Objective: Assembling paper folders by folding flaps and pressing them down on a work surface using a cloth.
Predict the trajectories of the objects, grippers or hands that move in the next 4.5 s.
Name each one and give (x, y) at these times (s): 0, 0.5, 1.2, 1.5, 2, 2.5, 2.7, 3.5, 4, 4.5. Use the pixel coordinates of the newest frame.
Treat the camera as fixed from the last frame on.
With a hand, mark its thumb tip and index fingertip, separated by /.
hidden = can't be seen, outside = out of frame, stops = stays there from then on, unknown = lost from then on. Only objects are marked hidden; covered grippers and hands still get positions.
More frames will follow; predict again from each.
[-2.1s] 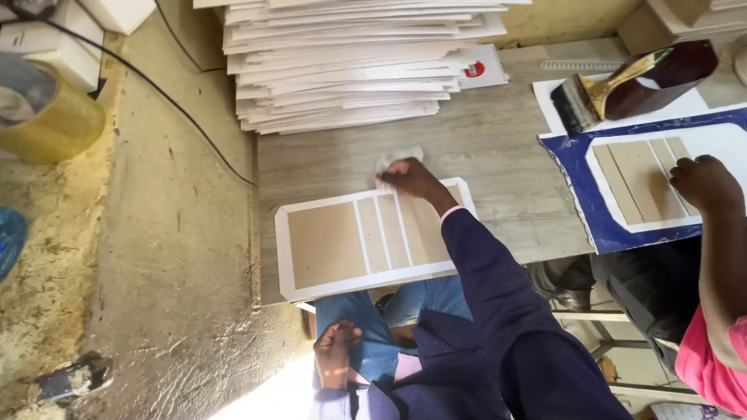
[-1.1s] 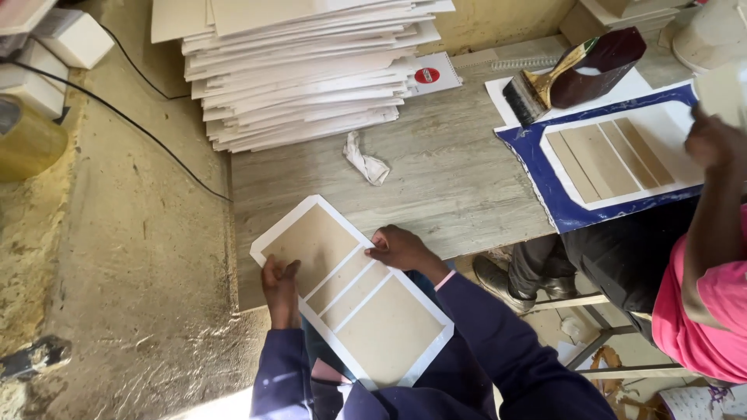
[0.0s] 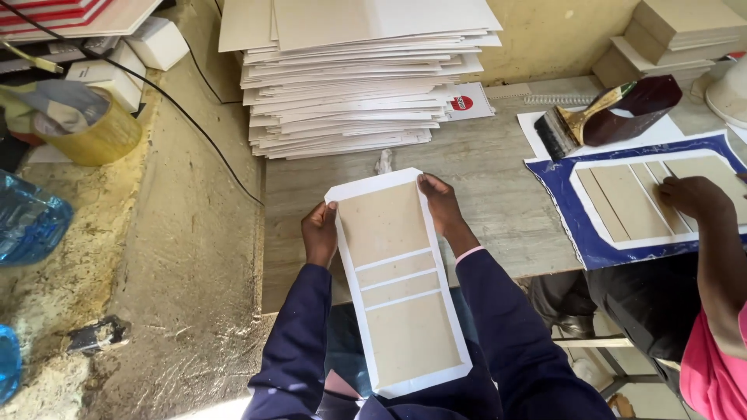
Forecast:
white-bordered cardboard folder cover: (397, 280) (385, 280) stops
crumpled white cloth: (385, 162) (385, 162) (385, 162) (385, 162) (385, 162) (385, 162) (385, 162) (385, 162) (354, 196) (467, 151)
left hand: (332, 201)/(340, 197) (324, 203)/(326, 200) (319, 213)/(320, 208) (318, 212)/(321, 210) (323, 212)/(325, 209) (345, 219)/(344, 214) (353, 225)/(348, 215) (354, 224)/(354, 204) (349, 221)/(351, 210) (326, 217)/(337, 210)
right hand: (418, 177)/(413, 173) (401, 184)/(407, 186) (405, 188)/(403, 195) (407, 186)/(403, 193) (406, 194)/(397, 195) (350, 224)/(352, 193) (356, 218)/(364, 211) (391, 204)/(394, 202) (364, 205)/(365, 206) (348, 325)/(330, 344)

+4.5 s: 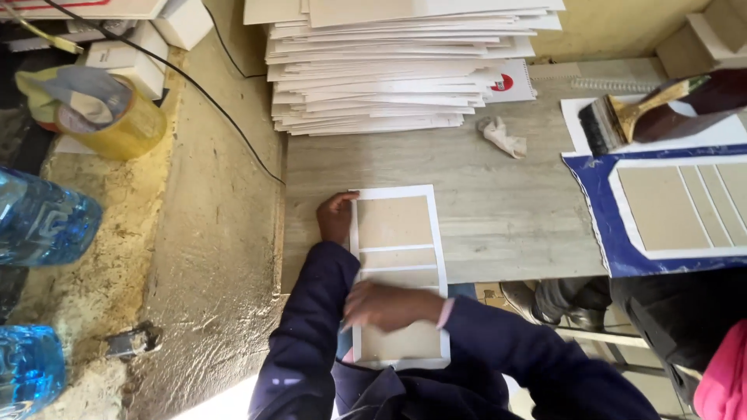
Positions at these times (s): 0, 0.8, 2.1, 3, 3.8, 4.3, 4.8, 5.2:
white-bordered cardboard folder cover: (398, 273) (421, 271) (401, 266) (406, 265) (399, 266) (404, 271) (398, 264) (398, 266)
crumpled white cloth: (502, 138) (502, 138) (502, 138) (502, 138) (502, 138) (453, 155) (402, 174) (360, 189)
left hand: (345, 200)/(357, 194) (328, 218)/(338, 214) (338, 190)/(340, 183) (347, 196)/(348, 192) (356, 216)/(356, 207) (359, 210)/(357, 198) (351, 208)/(351, 195) (355, 210)/(357, 198)
right hand: (362, 315)/(343, 333) (375, 312)/(382, 316) (429, 176)/(431, 170) (444, 176)/(438, 178) (365, 205)/(370, 189) (373, 207)/(390, 187) (463, 136)/(472, 123) (362, 197)/(362, 194)

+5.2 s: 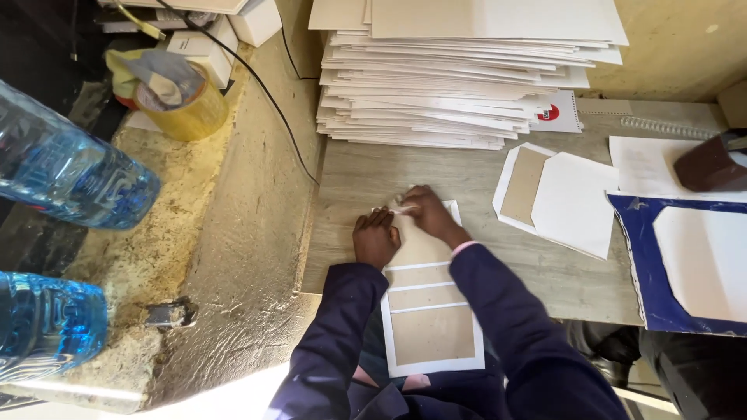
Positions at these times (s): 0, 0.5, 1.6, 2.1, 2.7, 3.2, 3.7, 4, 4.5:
crumpled white cloth: (400, 205) (502, 259) (530, 245) stops
left hand: (393, 226)/(395, 214) (372, 295)/(372, 312) (390, 214)/(390, 210) (382, 210)/(389, 208) (386, 214)/(384, 216) (380, 216)/(383, 214) (383, 211)/(384, 208) (381, 212)/(384, 212) (380, 213)/(383, 206)
right hand: (400, 214)/(400, 210) (492, 259)/(498, 256) (456, 208)/(454, 203) stops

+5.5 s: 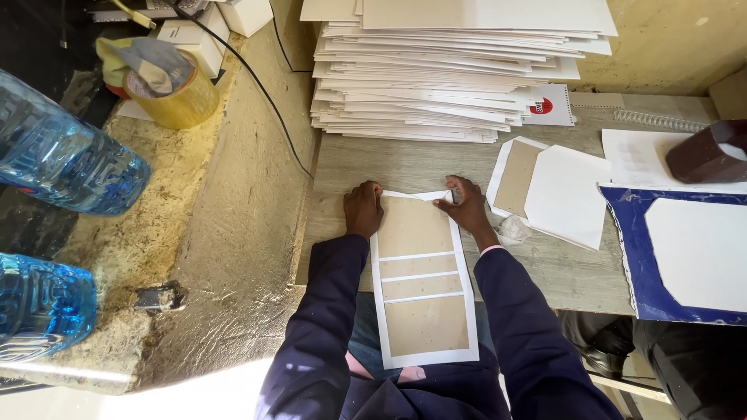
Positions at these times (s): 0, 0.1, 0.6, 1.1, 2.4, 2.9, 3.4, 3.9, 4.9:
crumpled white cloth: (512, 231) (512, 231) (512, 231) (512, 231) (512, 231) (512, 231) (512, 231) (426, 191) (403, 187)
left hand: (377, 194)/(378, 193) (377, 193)/(378, 192) (377, 193)/(378, 192) (378, 194)/(379, 192) (378, 192)/(383, 184) (388, 217)/(386, 209) stops
right hand: (434, 203)/(445, 179) (434, 203)/(444, 180) (433, 198)/(430, 196) (435, 186)/(433, 182) (400, 208)/(406, 187) (400, 210)/(410, 204) (419, 244)/(427, 221) (443, 200)/(441, 201) (413, 198)/(413, 198)

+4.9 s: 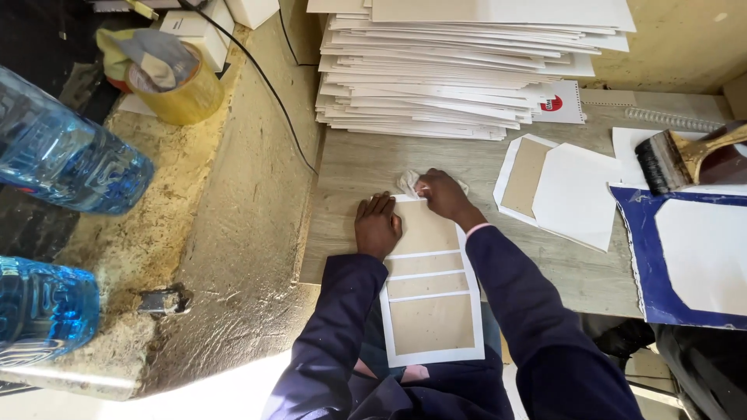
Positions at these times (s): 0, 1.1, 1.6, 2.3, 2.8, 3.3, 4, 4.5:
white-bordered cardboard folder cover: (430, 276) (435, 292) (436, 206) (402, 231) (400, 230) stops
crumpled white cloth: (416, 182) (491, 244) (507, 249) (414, 198) (419, 232) (391, 174) (366, 164) (464, 193)
left hand: (393, 211)/(394, 198) (404, 267)/(402, 278) (445, 231)/(476, 185) (389, 221)/(372, 199) (375, 219)/(361, 197) (368, 224)/(364, 201) (365, 223)/(355, 200) (365, 222)/(357, 199)
right hand: (421, 193)/(421, 193) (485, 242)/(485, 240) (502, 244)/(499, 239) (422, 220)/(420, 222) (423, 252)/(423, 260) (400, 198)/(397, 199) (378, 187)/(375, 183) (462, 200)/(473, 192)

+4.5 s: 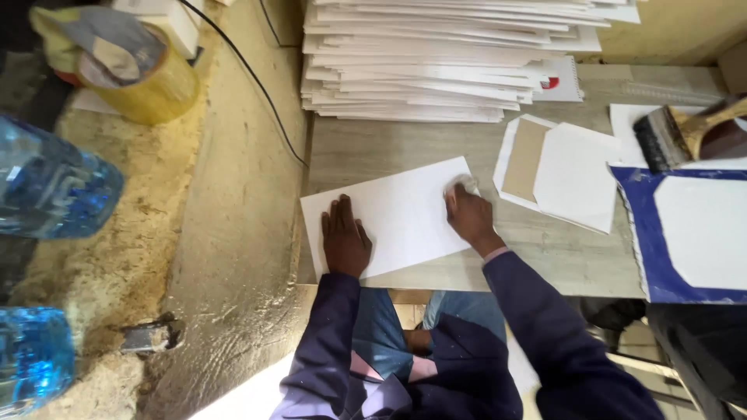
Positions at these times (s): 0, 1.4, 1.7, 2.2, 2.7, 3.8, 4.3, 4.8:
crumpled white cloth: (461, 187) (466, 161) (481, 183) (370, 242) (360, 244) (394, 210) (401, 236) (326, 227)
left hand: (356, 220)/(345, 195) (382, 220)/(355, 196) (379, 219)/(355, 197) (350, 216)/(350, 202) (356, 219)/(350, 205) (364, 223)/(355, 202) (357, 223)/(351, 204) (444, 260)/(435, 234)
right hand: (455, 190)/(466, 180) (455, 177)/(460, 166) (466, 193)/(473, 189) (367, 261)/(373, 260) (360, 265)/(360, 260) (403, 233)/(402, 231) (404, 254)/(409, 252) (343, 233)/(336, 233)

